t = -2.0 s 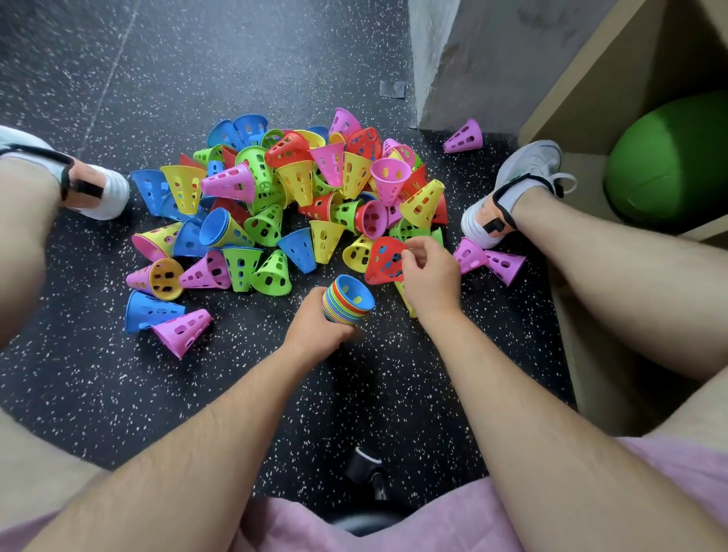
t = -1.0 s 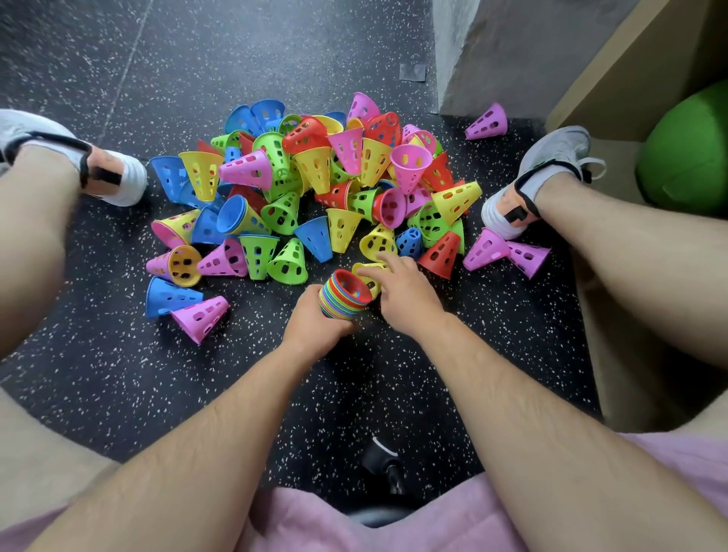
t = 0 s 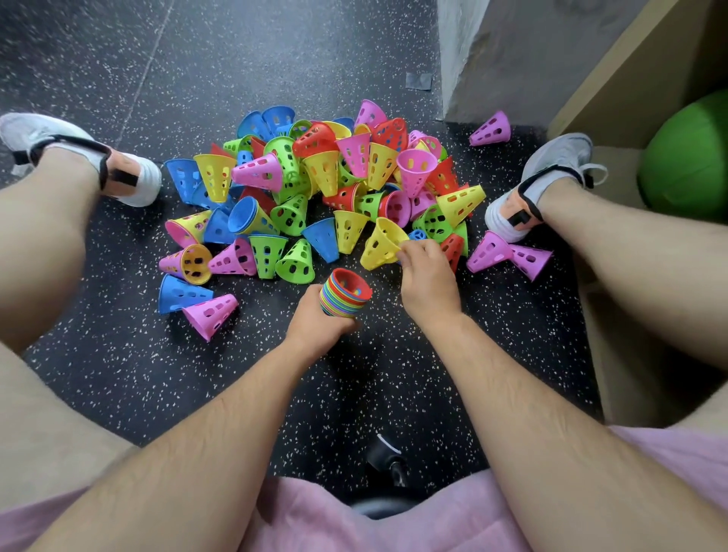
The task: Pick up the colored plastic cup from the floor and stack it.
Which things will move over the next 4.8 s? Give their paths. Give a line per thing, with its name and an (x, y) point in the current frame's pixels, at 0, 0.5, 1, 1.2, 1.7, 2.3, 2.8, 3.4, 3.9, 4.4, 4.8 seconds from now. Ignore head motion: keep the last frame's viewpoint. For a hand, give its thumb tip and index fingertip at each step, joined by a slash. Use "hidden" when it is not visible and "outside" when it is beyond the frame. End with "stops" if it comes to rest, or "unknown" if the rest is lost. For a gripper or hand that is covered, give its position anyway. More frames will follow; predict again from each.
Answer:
stack of multicolored cones: (342, 295) (358, 277) (391, 272) (390, 272) (388, 273) (388, 272) (425, 266) (435, 282) (432, 274) (459, 273) (450, 274)
yellow perforated cone: (383, 244) (363, 263) (398, 264) (398, 263) (396, 264) hidden hidden hidden hidden hidden hidden
red perforated cone: (453, 249) (453, 249) (439, 261) (440, 256) (436, 257) (398, 256) (438, 253) (449, 271) hidden hidden hidden
pink perforated cone: (488, 253) (488, 253) (488, 253) (488, 253) (488, 253) (488, 253) (488, 250) (473, 260) (443, 266) (470, 268) (459, 268)
pink perforated cone: (530, 261) (530, 261) (530, 261) (530, 261) (530, 261) (530, 261) (530, 261) (530, 261) (530, 261) (529, 255) (510, 259)
left hand: (350, 325)/(335, 299) (383, 299)/(357, 266) (407, 299)/(388, 261) (407, 297)/(386, 261) (405, 298)/(383, 264) (404, 299)/(385, 263) (438, 292)/(420, 257) (446, 311)/(432, 276) (444, 302)/(425, 271) (469, 302)/(452, 270) (460, 303)/(445, 271)
right hand: (403, 254)/(402, 254) (380, 272)/(378, 256) (438, 265)/(431, 283) (438, 255)/(429, 282) (436, 271)/(436, 275) (414, 273)/(407, 265) (500, 247)/(507, 237) (497, 261)/(490, 262) (462, 265)/(461, 260) (531, 260)/(546, 269) (533, 273)/(525, 273)

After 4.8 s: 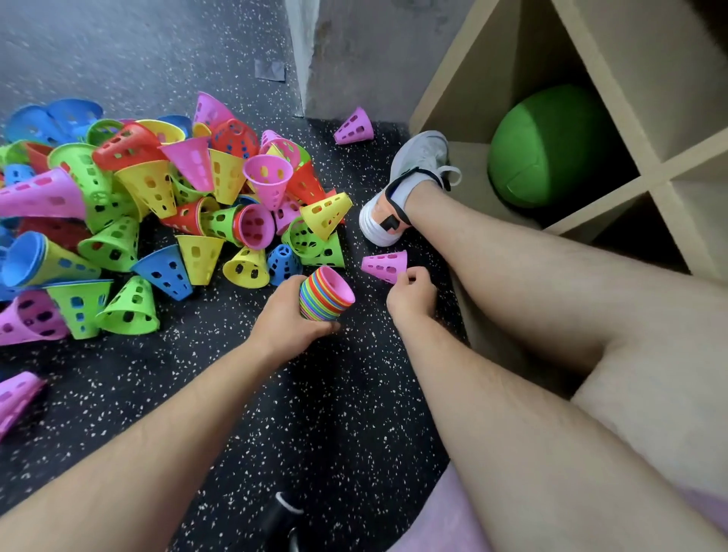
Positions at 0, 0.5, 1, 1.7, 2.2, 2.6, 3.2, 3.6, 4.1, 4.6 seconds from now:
stack of multicolored cones: (324, 295) (262, 301) (217, 310) (272, 261) (251, 230) (234, 247) (227, 261) (253, 281) (264, 294) (233, 294)
pink perforated cone: (386, 266) (267, 290) (202, 319) (274, 243) (251, 204) (231, 227) hidden hidden hidden hidden
yellow perforated cone: (325, 214) (325, 214) (325, 214) (317, 211) (321, 223) (283, 188) (237, 228) (265, 265) (275, 280) hidden
green perforated cone: hidden hidden hidden hidden (329, 277) (329, 277) (329, 277) (318, 270) (324, 271) (257, 258)
left hand: (339, 326)/(318, 292) (286, 335)/(256, 299) (253, 351)/(213, 309) (298, 291)/(267, 258) (279, 261)/(248, 234) (265, 281)/(228, 246) (268, 295)/(226, 254) (278, 316)/(245, 275) (285, 328)/(255, 286) (262, 329)/(227, 293)
right hand: (408, 278)/(400, 280) (299, 287)/(293, 288) (239, 309)/(236, 297) (319, 250)/(301, 227) (338, 214)/(305, 196) (274, 194)/(263, 148) (230, 243)/(250, 232) (315, 261)/(331, 261) (337, 277)/(336, 283) (267, 259)/(263, 255)

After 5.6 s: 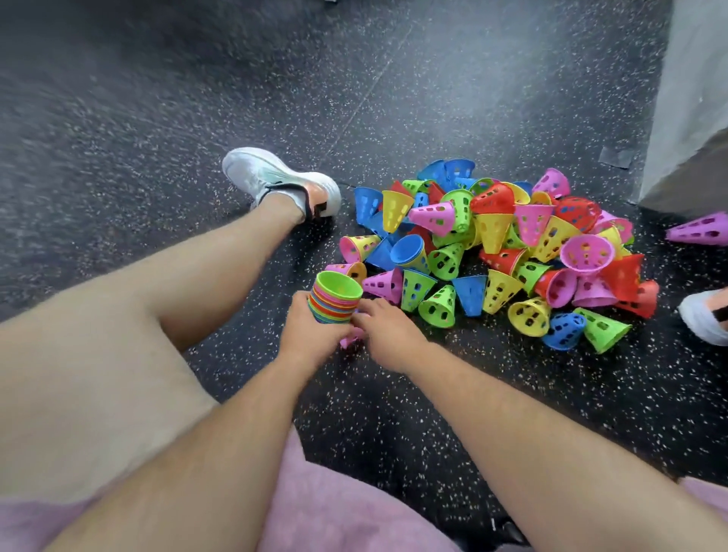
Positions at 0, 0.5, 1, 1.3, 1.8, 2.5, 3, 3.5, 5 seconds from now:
stack of multicolored cones: (333, 299) (319, 297) (334, 325) (315, 322) (319, 322) (327, 310) (329, 307) (344, 299) (385, 301)
pink perforated cone: (353, 336) (367, 295) (335, 311) (318, 312) (323, 313) hidden hidden hidden hidden
blue perforated cone: (336, 300) (336, 300) (336, 300) (336, 300) (324, 278) (330, 299) (332, 296) (341, 283) hidden
nested pink and yellow cones: (348, 271) (348, 271) (348, 271) (348, 271) (346, 274) (343, 278) (346, 280) (368, 271) hidden
left hand: (354, 331)/(322, 305) (339, 326)/(308, 305) (360, 343)/(329, 329) (336, 343)/(304, 333) (337, 345)/(305, 332) (345, 334)/(314, 321) (345, 330)/(314, 317) (360, 322)/(334, 305) (405, 334)/(375, 311)
right hand: (367, 337)/(347, 315) (373, 306)/(378, 300) (343, 314)/(341, 312) (340, 289)/(321, 274) (333, 278)/(330, 276) (366, 285)/(348, 270) (355, 261)/(344, 256) (377, 254)/(375, 253) (413, 281)/(410, 274)

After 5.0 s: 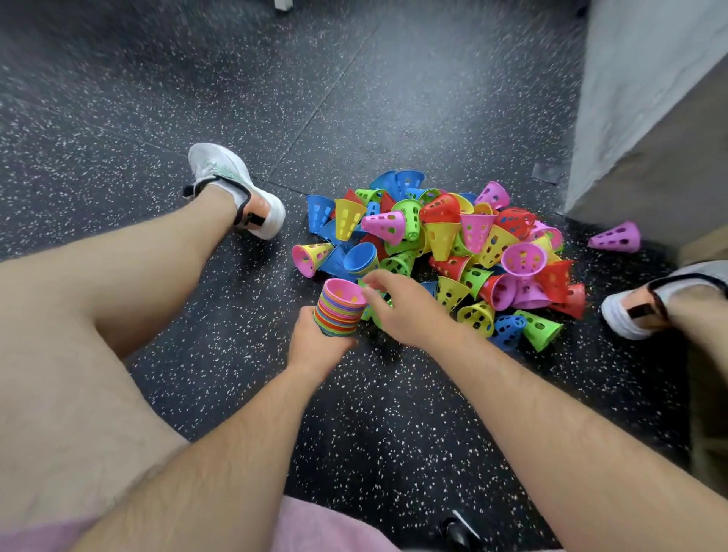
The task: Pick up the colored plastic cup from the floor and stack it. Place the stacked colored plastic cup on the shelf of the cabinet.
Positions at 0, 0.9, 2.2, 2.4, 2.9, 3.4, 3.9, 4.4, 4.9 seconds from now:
stack of multicolored cones: (339, 308) (338, 315) (359, 322) (360, 324) (392, 300) (636, 163) hidden hidden hidden
nested green and blue cones: hidden (369, 292) (372, 305) (373, 308) hidden hidden hidden hidden hidden
green perforated cone: (381, 318) (381, 318) (405, 302) (427, 291) (412, 284) hidden hidden hidden hidden
left hand: (359, 341)/(329, 320) (349, 350)/(322, 330) (365, 359)/(345, 341) (364, 361)/(345, 339) (392, 336)/(378, 307) (616, 270)/(584, 152) outside unknown
right hand: (365, 288)/(363, 281) (385, 280)/(384, 281) (406, 306)/(417, 298) (412, 289)/(433, 286) (401, 283)/(411, 267) (628, 119)/(698, 44) unknown

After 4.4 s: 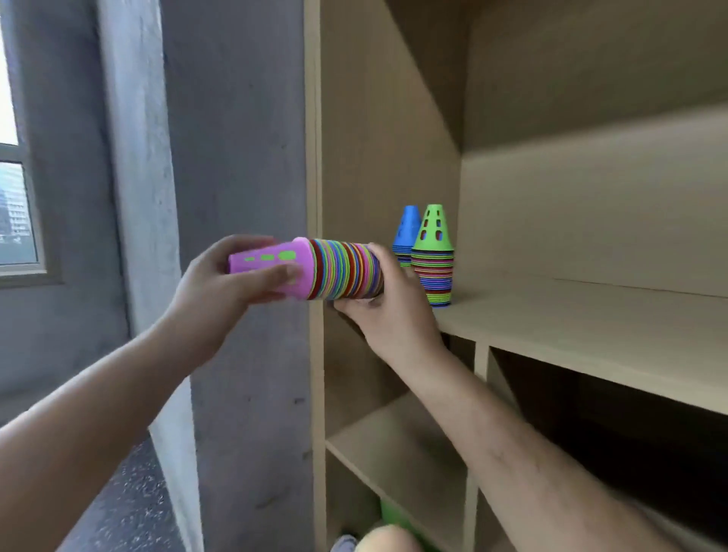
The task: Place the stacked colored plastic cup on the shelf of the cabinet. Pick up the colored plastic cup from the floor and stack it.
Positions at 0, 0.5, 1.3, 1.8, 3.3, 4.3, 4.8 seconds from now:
stack of multicolored cones: (313, 269) (363, 245) (382, 244) hidden hidden hidden hidden
left hand: (300, 281)/(279, 252) (363, 221)/(346, 223) (358, 245)/(353, 240) outside unknown
right hand: (337, 301)/(359, 251) (360, 271)/(383, 273) (367, 274)/(388, 257) outside outside outside outside

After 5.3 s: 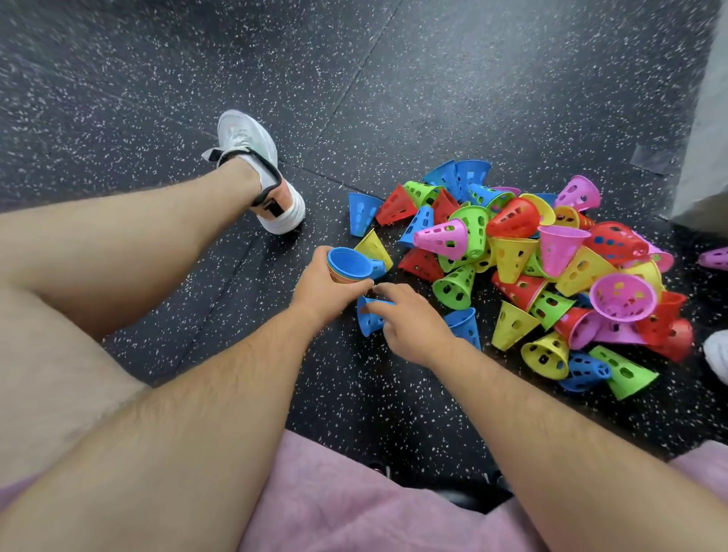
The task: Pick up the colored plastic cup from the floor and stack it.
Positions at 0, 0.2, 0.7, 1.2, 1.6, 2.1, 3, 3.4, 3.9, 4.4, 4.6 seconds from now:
nested yellow and pink cones: (345, 271) (349, 271) (366, 275) (355, 270) (334, 278) (340, 279) (353, 278) (331, 269) (335, 264) (338, 249) (337, 248)
nested yellow and blue cones: (350, 263) (353, 263) (374, 270) hidden hidden hidden hidden hidden hidden hidden hidden
blue perforated cone: (371, 315) (376, 304) (416, 250) (362, 263) (336, 273) (341, 274) hidden hidden hidden hidden hidden
blue perforated cone: (377, 269) (377, 269) (374, 283) (372, 295) (370, 304) (380, 308) (357, 271) (331, 263) (333, 255) hidden hidden
yellow perforated cone: (374, 247) (374, 247) (374, 247) (374, 247) (374, 247) (374, 247) (374, 247) (351, 237) (341, 206) (320, 209) (323, 216)
left hand: (371, 285)/(343, 258) (375, 284)/(346, 256) (393, 294)/(366, 264) (378, 288)/(359, 261) (355, 295)/(326, 267) (361, 297)/(332, 268) (373, 296)/(352, 270) (349, 289)/(326, 261) (361, 277)/(326, 252) (359, 260)/(337, 237) (362, 259)/(334, 236)
right hand: (392, 324)/(367, 309) (383, 315)/(377, 309) (442, 249)/(437, 245) (381, 276)/(371, 264) (390, 304)/(361, 285) (409, 321)/(388, 311) (377, 272)/(370, 264) (374, 257)/(352, 231) (367, 229)/(369, 230) (351, 250)/(346, 224) (365, 209)/(366, 184)

